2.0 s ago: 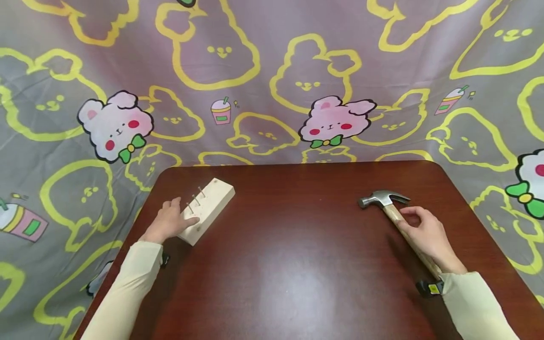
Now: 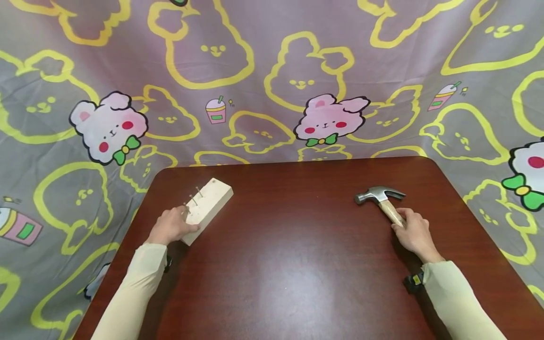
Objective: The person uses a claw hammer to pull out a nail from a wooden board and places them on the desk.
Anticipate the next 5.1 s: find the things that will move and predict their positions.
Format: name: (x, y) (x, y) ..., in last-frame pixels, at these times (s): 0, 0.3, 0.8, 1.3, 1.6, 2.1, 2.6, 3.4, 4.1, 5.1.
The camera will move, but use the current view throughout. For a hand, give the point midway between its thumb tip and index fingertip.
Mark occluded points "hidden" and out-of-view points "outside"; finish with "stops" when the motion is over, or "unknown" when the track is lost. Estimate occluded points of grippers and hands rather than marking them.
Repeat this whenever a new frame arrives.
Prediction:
claw hammer with wooden handle: (406, 231) (406, 231) (406, 231) (406, 231) (406, 231) (406, 231) (406, 231) (406, 231) (411, 233) (394, 238)
pale wooden board: (204, 209) (211, 209) (228, 211) (253, 212) (266, 213) (281, 212) (288, 210) stops
small metal nail: (200, 192) (210, 192) (231, 195) (258, 198) (272, 199) (287, 198) (294, 198) stops
left hand: (191, 219) (197, 218) (214, 216) (239, 215) (252, 216) (267, 214) (273, 213) stops
right hand: (396, 217) (396, 217) (396, 217) (397, 216) (397, 216) (397, 215) (396, 215) (413, 235) (442, 271) (399, 267)

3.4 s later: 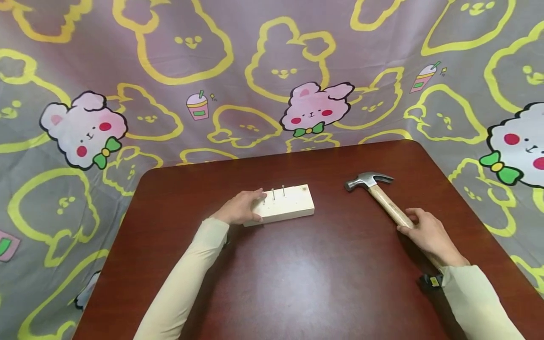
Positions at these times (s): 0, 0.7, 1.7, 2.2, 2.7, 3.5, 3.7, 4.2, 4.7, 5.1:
claw hammer with wooden handle: (400, 218) (400, 218) (383, 225) (381, 225) (380, 224) (379, 224) (377, 223) (378, 213) (375, 210) (368, 209)
right hand: (402, 220) (431, 253) (389, 253) (380, 252) (375, 248) (378, 252) (376, 252) (376, 246) (372, 244) (365, 245)

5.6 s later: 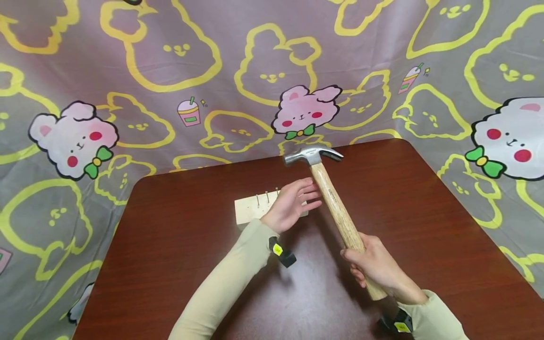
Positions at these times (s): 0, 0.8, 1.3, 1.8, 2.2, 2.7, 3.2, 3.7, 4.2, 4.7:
claw hammer with wooden handle: (338, 213) (319, 221) (317, 222) (313, 224) (308, 219) (306, 212) (310, 203) (307, 203) (314, 206) (320, 209)
left hand: (313, 182) (311, 187) (305, 192) (298, 195) (293, 195) (287, 190) (276, 186) (274, 190) (283, 196) (287, 202)
right hand: (343, 254) (330, 266) (330, 267) (329, 262) (330, 254) (337, 233) (309, 249) (342, 205) (360, 198) (366, 203)

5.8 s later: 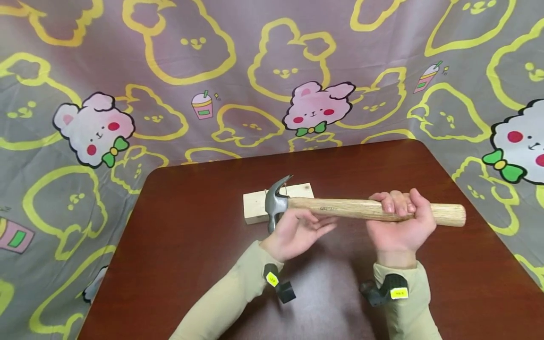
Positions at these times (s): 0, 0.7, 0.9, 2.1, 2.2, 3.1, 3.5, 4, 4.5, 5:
claw hammer with wooden handle: (353, 209) (388, 204) (387, 200) (327, 175) (322, 172) (294, 156) (292, 154) (295, 153) stops
left hand: (321, 212) (261, 209) (257, 204) (265, 205) stops
right hand: (412, 201) (432, 196) (425, 191) (314, 154) (306, 151) (275, 131) (273, 128) (274, 125) (274, 123) (279, 123)

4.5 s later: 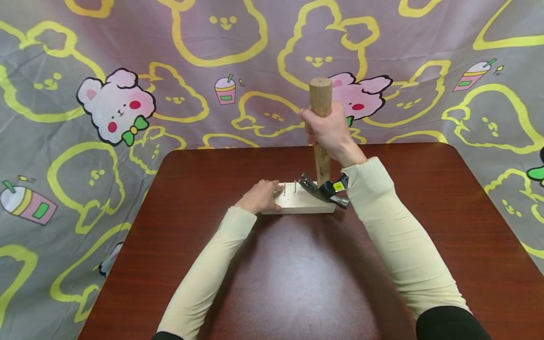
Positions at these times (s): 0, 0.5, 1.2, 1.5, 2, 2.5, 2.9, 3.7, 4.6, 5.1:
claw hammer with wooden handle: (322, 150) (327, 151) (335, 152) (340, 153) (340, 153) (353, 158) (353, 159) (361, 172) (376, 198) (375, 199)
small metal nail: (306, 184) (306, 183) (306, 182) (307, 181) (307, 180) (308, 181) (308, 182) (308, 189) (309, 224) (307, 223)
left hand: (283, 200) (283, 200) (284, 201) (284, 200) (283, 200) (283, 201) (283, 200) (285, 189) (307, 230) (305, 230)
right hand: (304, 118) (310, 118) (328, 119) (334, 120) (335, 121) (360, 125) (359, 127) (369, 146) (381, 178) (380, 179)

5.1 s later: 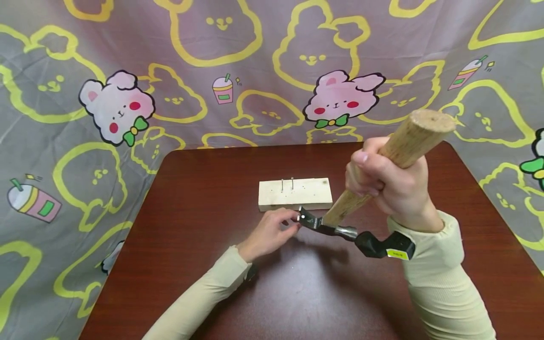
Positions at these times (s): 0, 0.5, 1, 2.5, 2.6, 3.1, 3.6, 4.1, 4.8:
claw hammer with wooden handle: (361, 189) (357, 188) (358, 191) (361, 189) (361, 189) (362, 190) (361, 186) (338, 171) (318, 156)
small metal nail: (302, 218) (299, 218) (283, 210) (238, 223) (238, 225) (238, 226) (238, 229) hidden hidden
left hand: (300, 226) (299, 223) (283, 215) (238, 228) (238, 228) (238, 228) (240, 212) (273, 196) (280, 195)
right hand: (366, 170) (363, 169) (364, 168) (365, 168) (365, 168) (366, 169) (361, 161) (328, 146) (297, 132)

